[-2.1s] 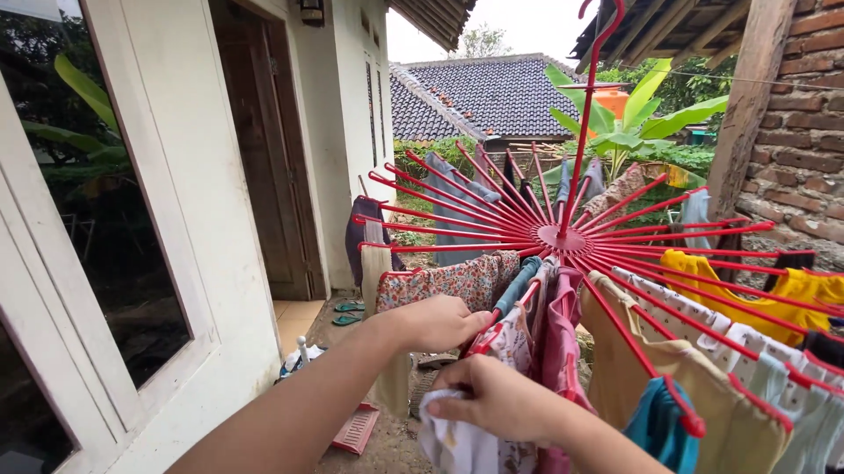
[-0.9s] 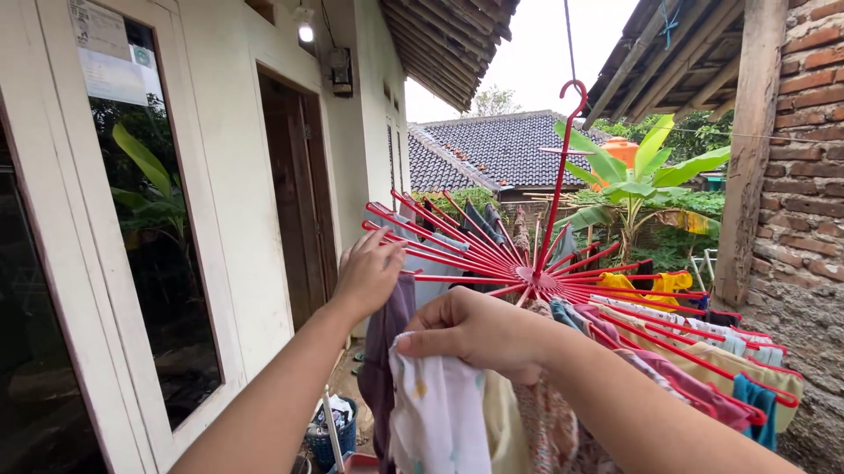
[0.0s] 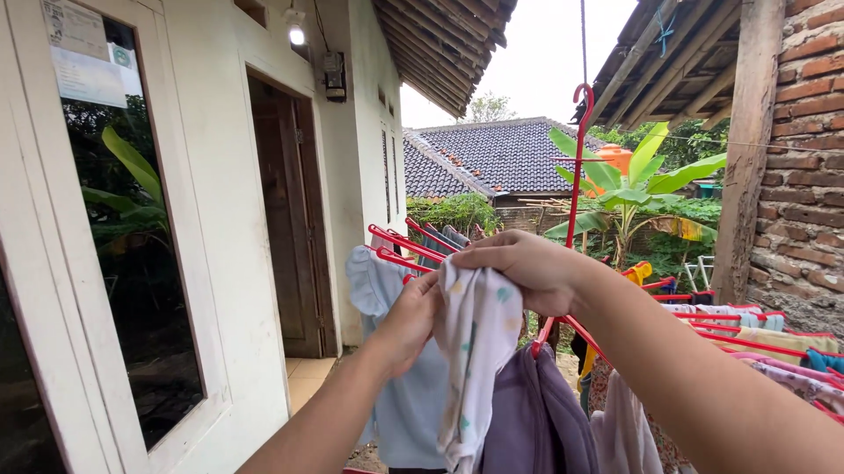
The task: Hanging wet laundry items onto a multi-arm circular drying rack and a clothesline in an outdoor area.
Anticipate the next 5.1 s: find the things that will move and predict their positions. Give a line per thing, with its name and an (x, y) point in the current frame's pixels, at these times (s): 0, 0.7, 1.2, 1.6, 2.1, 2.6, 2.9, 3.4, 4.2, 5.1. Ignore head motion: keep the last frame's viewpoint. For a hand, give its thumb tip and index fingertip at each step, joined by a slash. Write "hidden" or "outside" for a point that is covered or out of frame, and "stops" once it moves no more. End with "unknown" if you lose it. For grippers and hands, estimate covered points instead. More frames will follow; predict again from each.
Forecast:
red multi-arm circular drying rack: (561, 300) (545, 285) (561, 291) (561, 291) (561, 291) (561, 291) (561, 291) (551, 294) (566, 284) (566, 284)
small white garment with pastel spots: (475, 349) (434, 380) (463, 393) (484, 405) (488, 414) (491, 388) (495, 392) (501, 393) (506, 390) hidden
left hand: (446, 274)/(468, 277) (454, 326)/(450, 323) (454, 369)/(443, 361) (485, 339)/(449, 337) (487, 380)/(478, 366) (464, 374)/(464, 365) (474, 365)/(477, 359) (495, 414)/(485, 443) outside unknown
right hand: (458, 258)/(448, 273) (504, 332)/(505, 315) (502, 372)/(504, 347) (505, 384)/(519, 359) (500, 386)/(520, 364) (508, 388)/(519, 355) (509, 380)/(518, 355) (517, 362)/(519, 348) outside unknown

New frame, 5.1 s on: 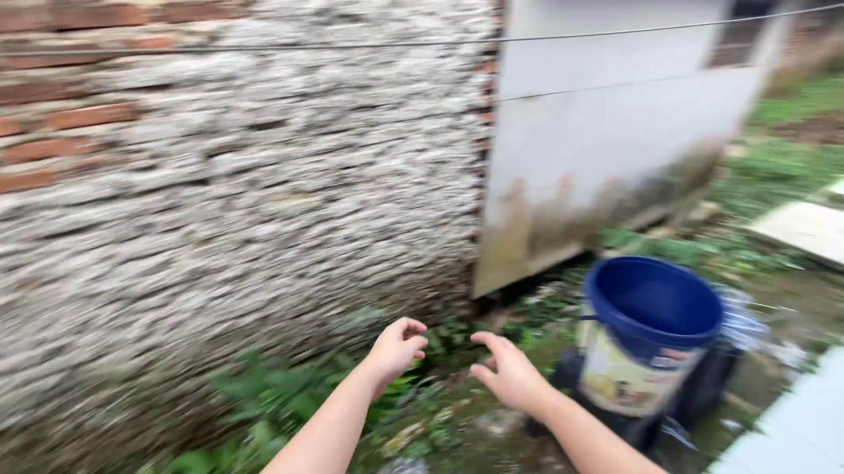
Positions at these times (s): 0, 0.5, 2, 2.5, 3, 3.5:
white top with grey and pink print: hidden (629, 316) (615, 323) (652, 228) (564, 245) (480, 373)
left hand: (425, 342)/(426, 333) (595, 323)/(599, 320) (614, 323)/(619, 314) (642, 228)/(627, 229) (547, 212)/(541, 212) (445, 328)/(405, 308)
right hand: (473, 372)/(474, 339) (651, 360)/(654, 337) unknown

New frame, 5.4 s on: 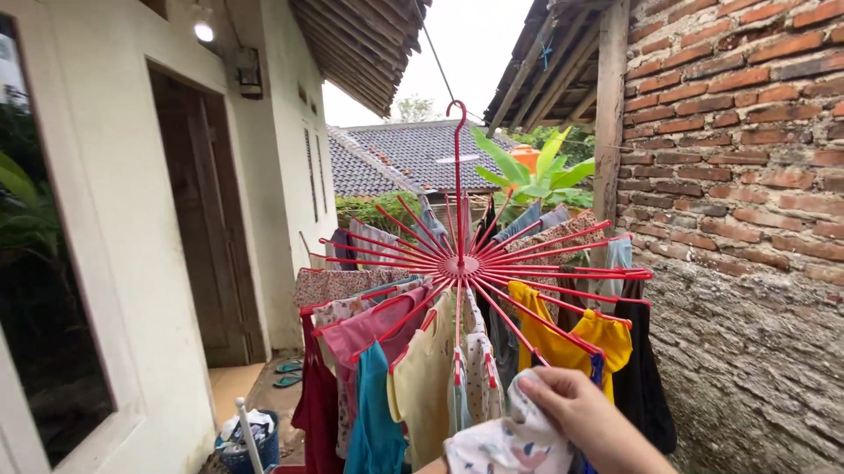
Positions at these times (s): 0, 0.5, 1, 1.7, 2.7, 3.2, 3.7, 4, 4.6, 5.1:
white top with grey and pink print: (512, 438) (641, 410) (735, 365) (711, 400) (709, 344) (720, 324) (641, 352) (626, 379) (589, 383) (649, 372)
right hand: (524, 384)/(516, 404) (624, 335)/(619, 355) (706, 276)/(706, 290) (714, 293)/(709, 307) (646, 249)/(637, 254) (661, 253)/(659, 257) (594, 286)/(588, 298) (562, 291)/(563, 300) (622, 341)/(614, 334) (682, 324)/(672, 328)

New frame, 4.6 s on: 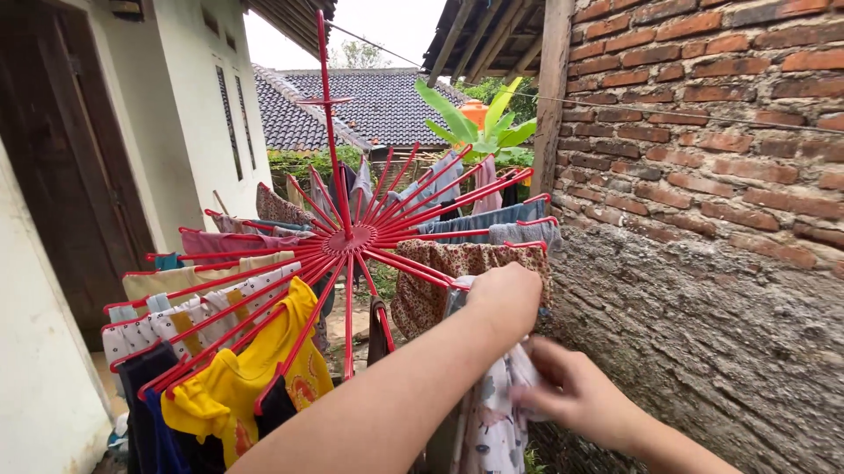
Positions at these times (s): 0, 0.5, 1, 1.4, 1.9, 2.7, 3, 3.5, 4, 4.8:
white top with grey and pink print: (498, 402) (567, 382) (515, 335) (460, 352) (443, 358) (446, 347) (457, 350) (445, 350) (429, 292) hidden
left hand: (521, 304)/(521, 302) (488, 285)/(489, 279) (430, 263)/(432, 254) (408, 278)/(411, 275) (395, 285)/(403, 286) (506, 307)/(515, 305) (492, 311)/(498, 309) (501, 329)/(516, 321) (541, 389)/(555, 382) unknown
right hand: (536, 356)/(529, 345) (605, 334)/(594, 338) (549, 305)/(549, 304) (449, 296)/(456, 291) (473, 357)/(491, 355) (522, 363)/(538, 369) (520, 351)/(536, 340) (529, 340)/(536, 339) (546, 381)/(562, 383) unknown

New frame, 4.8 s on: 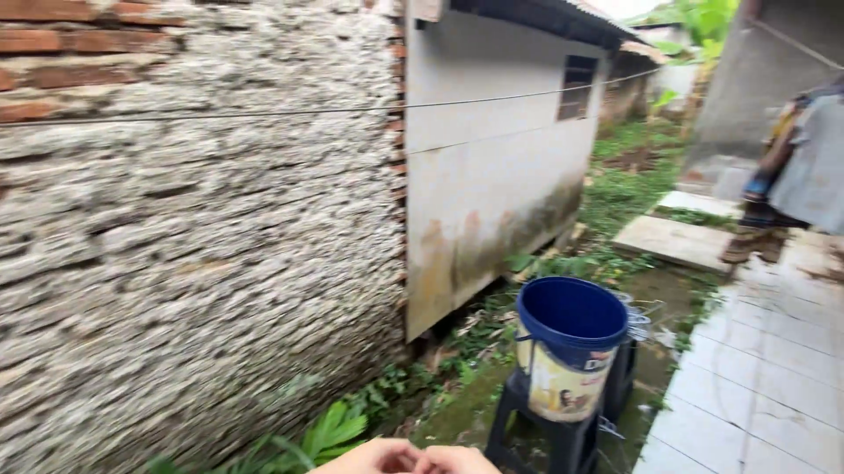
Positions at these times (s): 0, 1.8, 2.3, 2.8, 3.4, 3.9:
maroon batik dress: hidden hidden hidden (587, 247) (574, 205) (553, 237)

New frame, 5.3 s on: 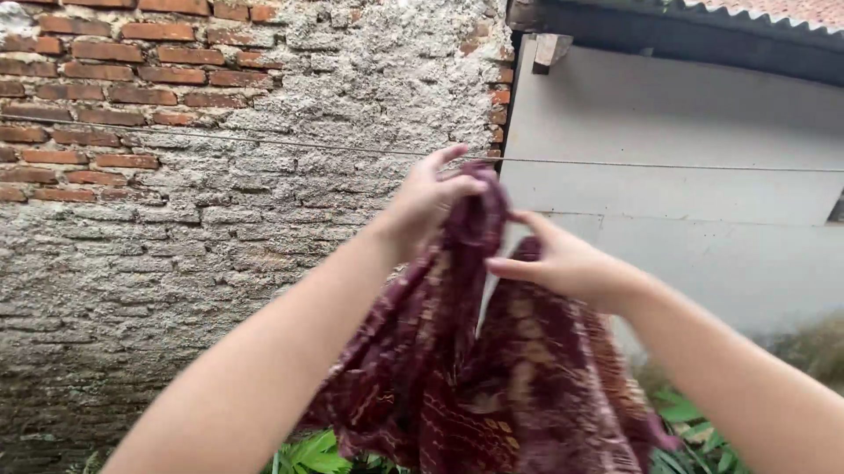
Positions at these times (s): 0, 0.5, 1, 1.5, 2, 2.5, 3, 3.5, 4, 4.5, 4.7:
maroon batik dress: (475, 355) (471, 317) (480, 347) (497, 385) (482, 405) outside (507, 462) (565, 398) (561, 396) (518, 399) (512, 405)
left hand: (486, 183)/(466, 148) (344, 234)/(355, 224) (377, 230)/(379, 219) (550, 246)/(559, 243) (552, 286)/(552, 280) outside/(505, 465) (529, 380)/(528, 378) (557, 265)/(550, 266) (565, 272)/(562, 270) (541, 310)/(543, 307) (528, 315)/(532, 312)
right hand: (500, 263)/(501, 227) (573, 185)/(565, 189) (669, 212)/(661, 212) (543, 408)/(553, 418) outside outside/(518, 471) (552, 398)/(534, 385) (596, 301)/(574, 290) (608, 310)/(586, 303) (568, 353)/(541, 342) (543, 371)/(530, 343)

